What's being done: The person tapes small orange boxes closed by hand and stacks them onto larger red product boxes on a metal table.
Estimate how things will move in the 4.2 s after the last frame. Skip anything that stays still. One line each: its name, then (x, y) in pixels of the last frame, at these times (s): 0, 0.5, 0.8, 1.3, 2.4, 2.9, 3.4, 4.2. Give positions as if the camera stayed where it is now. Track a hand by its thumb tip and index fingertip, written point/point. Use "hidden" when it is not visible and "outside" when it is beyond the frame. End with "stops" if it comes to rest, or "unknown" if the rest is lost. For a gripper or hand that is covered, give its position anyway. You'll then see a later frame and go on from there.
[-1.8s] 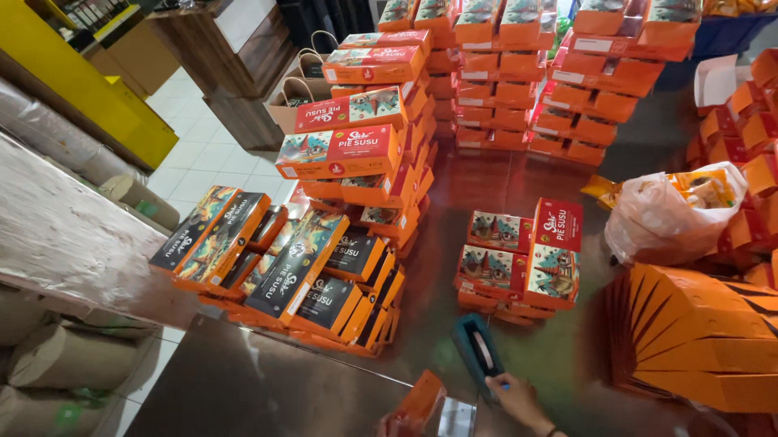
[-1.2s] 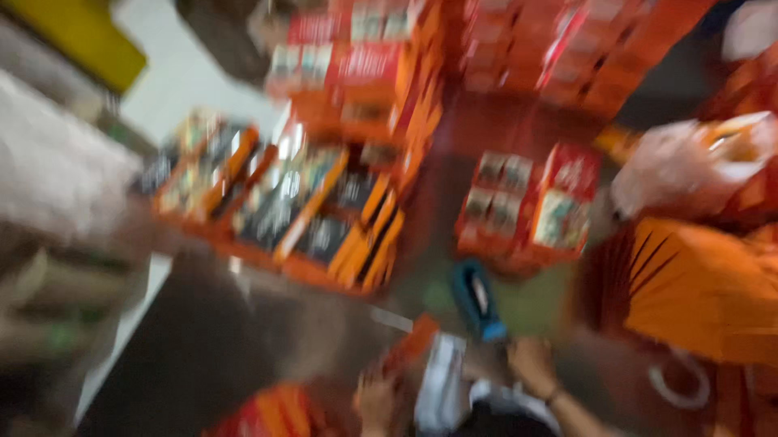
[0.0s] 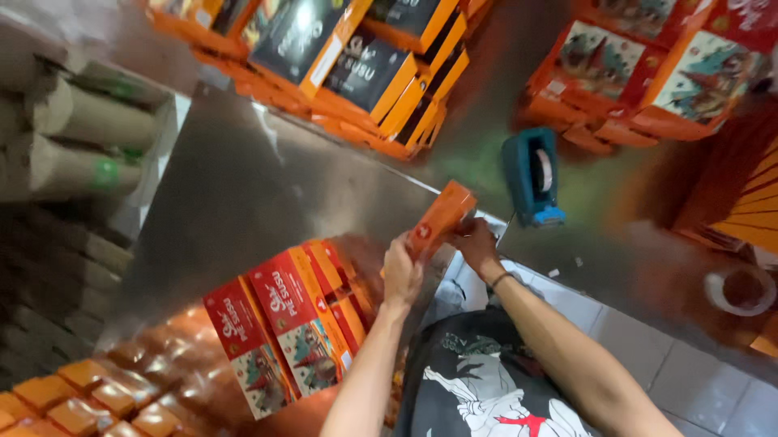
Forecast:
red and orange Pie Susu box: (438, 222) (458, 231) (451, 227) (448, 230) (450, 218) (444, 234) (441, 237) (445, 241)
left hand: (430, 252)/(411, 242) (469, 259)/(461, 239) (461, 252)/(453, 242) (459, 256)/(455, 250) (404, 270)/(367, 254) (454, 262)/(452, 260) (448, 266)/(451, 262) (448, 281)/(449, 284)
right hand: (443, 235)/(446, 239) (538, 220)/(532, 218) (544, 207)/(543, 212) (538, 244)/(536, 235) (479, 237)/(485, 207) (547, 203)/(556, 211) (550, 236)/(554, 240) (453, 264)/(460, 218)

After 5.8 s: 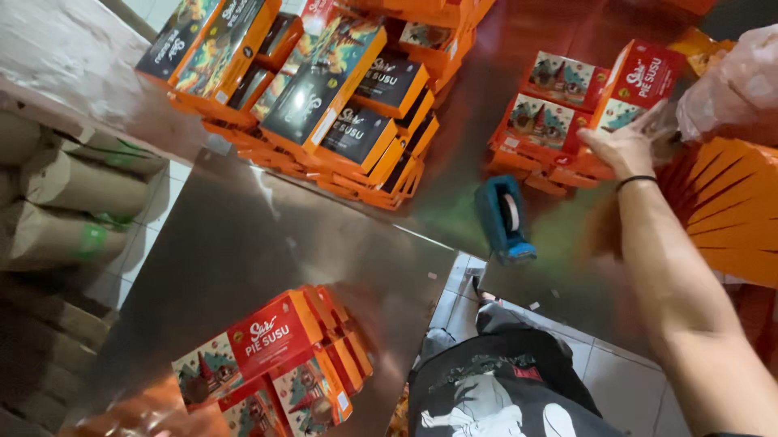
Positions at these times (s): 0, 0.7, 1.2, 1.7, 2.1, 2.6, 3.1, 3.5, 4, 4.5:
red and orange Pie Susu box: (632, 97) (435, 249) (421, 265) (417, 265) (419, 265) (424, 271) (438, 268) (428, 265) (433, 271) (413, 255)
right hand: (584, 136)/(670, 110) (504, 276)/(497, 261) (526, 263)/(532, 267) (434, 301)/(431, 287) (408, 278)/(425, 293) (440, 266)/(447, 242) (529, 236)/(532, 235) (524, 269)/(527, 271) (454, 281)/(465, 245) (448, 269)/(460, 267)

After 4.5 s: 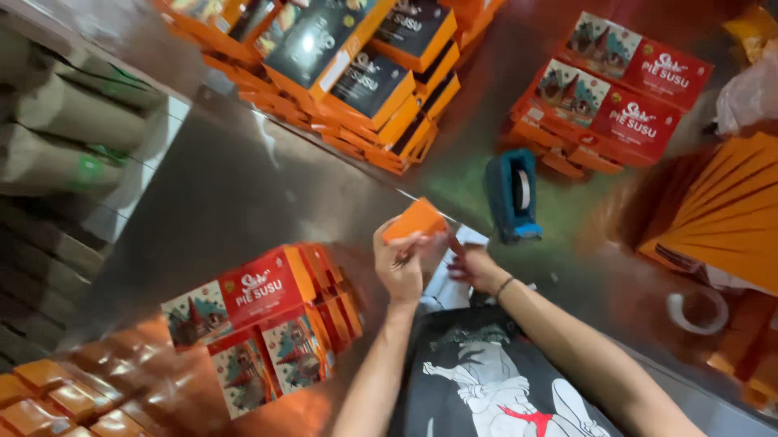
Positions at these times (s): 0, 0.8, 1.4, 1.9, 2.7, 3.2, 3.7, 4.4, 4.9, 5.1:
red and orange Pie Susu box: (416, 225) (434, 232) (427, 239) (438, 248) (293, 375) (261, 377) (264, 369) stops
red and orange Pie Susu box: (604, 110) (604, 110) (604, 110) (604, 110) (604, 110) (604, 110) (596, 112) (482, 284) (427, 238) (429, 233)
left hand: (420, 247)/(413, 243) (435, 257)/(435, 253) (428, 267)/(429, 261) (440, 282)/(438, 283) outside/(230, 426) (205, 413)/(198, 414) unknown
right hand: (450, 242)/(462, 242) (537, 213)/(536, 222) (527, 259)/(526, 256) (437, 258)/(449, 231) (361, 354)/(344, 332) (317, 381)/(315, 359) (584, 155)/(615, 98) (516, 267)/(509, 262) (534, 239)/(538, 243) (535, 250)/(542, 255)

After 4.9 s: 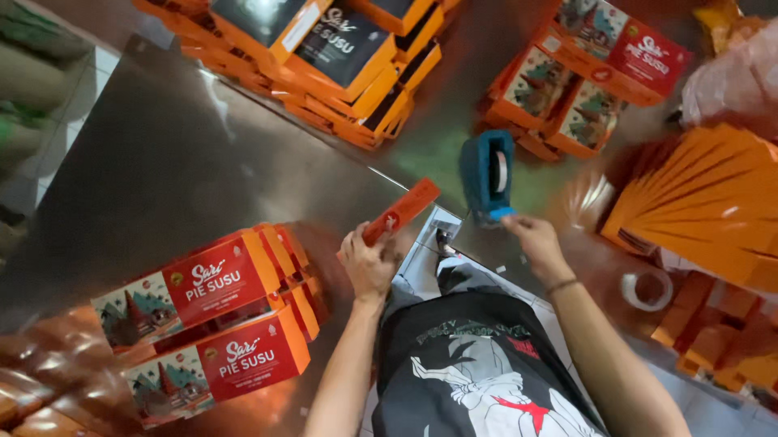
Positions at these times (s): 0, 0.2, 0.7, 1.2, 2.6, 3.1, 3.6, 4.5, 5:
red and orange Pie Susu box: (396, 216) (397, 211) (399, 214) (402, 208) (409, 222) (416, 227) (398, 207) (404, 225) (406, 223)
left hand: (395, 244)/(392, 244) (401, 246)/(391, 238) (401, 249)/(389, 243) (393, 243)/(383, 246) (422, 245)/(416, 238) (430, 250)/(425, 245) (336, 238)/(328, 240) (417, 246)/(412, 237) (420, 260)/(414, 255)
right hand: (506, 220)/(509, 224) (506, 231)/(512, 236) (397, 233)/(411, 235) (396, 233)/(403, 249) (501, 239)/(508, 235) (431, 234)/(439, 214) (447, 212)/(457, 197) (507, 224)/(508, 228) (438, 262)/(454, 205)

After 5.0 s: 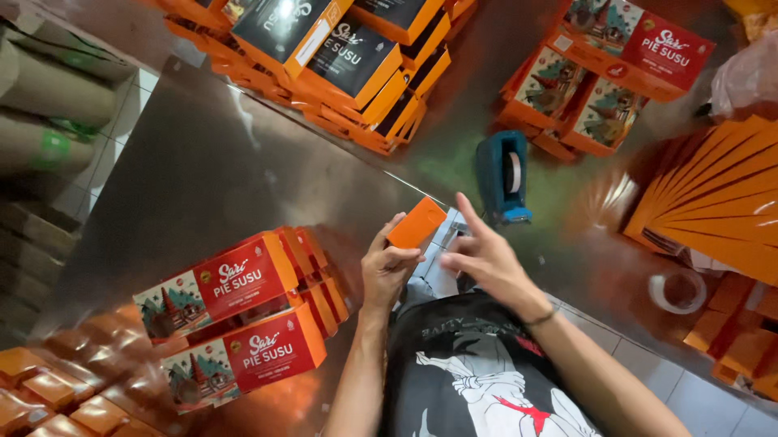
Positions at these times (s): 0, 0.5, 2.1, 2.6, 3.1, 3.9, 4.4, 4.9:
red and orange Pie Susu box: (416, 226) (419, 214) hidden (183, 342) stops
red and orange Pie Susu box: (633, 44) (633, 44) (633, 44) (627, 41) (463, 252) (402, 230) (408, 224) (407, 218)
right hand: (447, 263)/(462, 208) (437, 235)/(430, 214) (398, 171)/(388, 156) (594, 76)/(648, 46) (484, 261)/(462, 245) (522, 231)/(525, 235) (405, 240)/(421, 246) (400, 244)/(406, 241)

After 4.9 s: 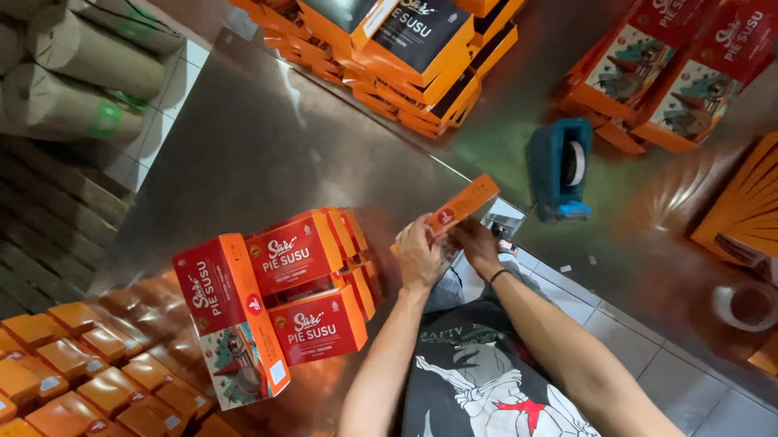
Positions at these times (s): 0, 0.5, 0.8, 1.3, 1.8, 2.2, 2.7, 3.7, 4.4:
red and orange Pie Susu box: (455, 209) (496, 221) (506, 223) (503, 222) (498, 230) (464, 212) (501, 229) (485, 224) (480, 249)
left hand: (450, 238)/(436, 238) (494, 244)/(459, 202) (488, 241)/(486, 234) (492, 243)/(483, 234) (499, 255)/(494, 247) (451, 232)/(430, 225) (492, 250)/(481, 219) (468, 254)/(472, 251) (479, 276)/(484, 280)
right hand: (444, 236)/(449, 232) (496, 244)/(501, 227) (580, 193)/(585, 200) (578, 240)/(585, 239) (502, 234)/(514, 212) (496, 221)/(505, 224) (492, 251)/(489, 247) (521, 264)/(518, 243) (484, 244)/(479, 218)

